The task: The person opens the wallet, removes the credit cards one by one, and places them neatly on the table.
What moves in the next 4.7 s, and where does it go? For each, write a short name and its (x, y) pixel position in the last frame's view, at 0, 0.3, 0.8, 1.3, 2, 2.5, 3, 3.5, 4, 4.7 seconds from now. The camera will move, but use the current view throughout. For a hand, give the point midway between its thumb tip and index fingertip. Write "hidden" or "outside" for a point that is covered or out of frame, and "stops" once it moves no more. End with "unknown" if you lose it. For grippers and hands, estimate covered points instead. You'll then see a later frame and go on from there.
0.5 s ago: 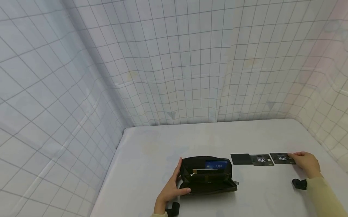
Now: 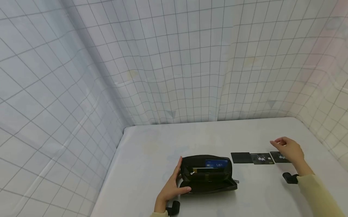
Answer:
right hand: (267, 143) (241, 146) (219, 161) (217, 162) (218, 163) (217, 162) (219, 163) (220, 162) (218, 159) (218, 158)

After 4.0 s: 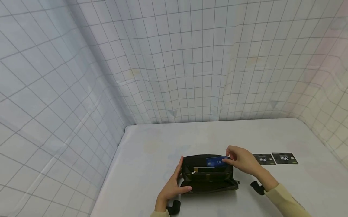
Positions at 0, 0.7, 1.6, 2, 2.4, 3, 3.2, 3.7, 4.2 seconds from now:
blue VIP card: (218, 162) (217, 158) (227, 152) (236, 152) (245, 154) (247, 169) (247, 170) stops
right hand: (219, 160) (219, 158) (227, 148) (237, 148) (245, 152) (246, 166) (247, 169) (249, 173) (249, 172)

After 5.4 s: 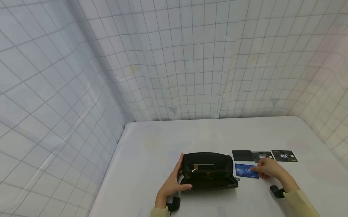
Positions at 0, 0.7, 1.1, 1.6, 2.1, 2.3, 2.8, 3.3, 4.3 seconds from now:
left hand: (181, 168) (181, 168) (181, 169) (181, 169) (182, 170) (181, 168) (180, 162) (180, 159) (181, 163)
right hand: (249, 171) (249, 170) (249, 170) (248, 167) (233, 159) (221, 165) (219, 173) (217, 171) (211, 166)

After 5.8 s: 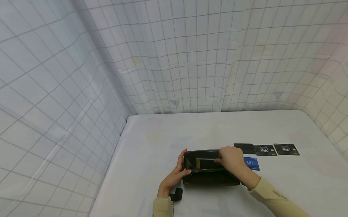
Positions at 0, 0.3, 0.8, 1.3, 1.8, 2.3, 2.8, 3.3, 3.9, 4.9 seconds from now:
plain black chip card: (211, 164) (211, 164) (210, 164) (210, 163) (211, 160) (212, 159) (213, 160) (216, 158) (223, 151) (256, 149)
right hand: (213, 162) (213, 162) (212, 161) (212, 161) (212, 159) (212, 157) (213, 157) (214, 153) (222, 145) (256, 143)

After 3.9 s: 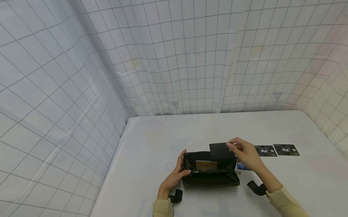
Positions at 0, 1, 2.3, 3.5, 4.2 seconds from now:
plain black chip card: (222, 151) (256, 149) (272, 166) stops
right hand: (221, 145) (255, 144) (271, 162) (272, 165) (273, 165)

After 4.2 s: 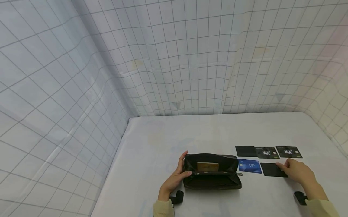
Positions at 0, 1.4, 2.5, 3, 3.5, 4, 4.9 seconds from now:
right hand: (275, 167) (211, 166) stops

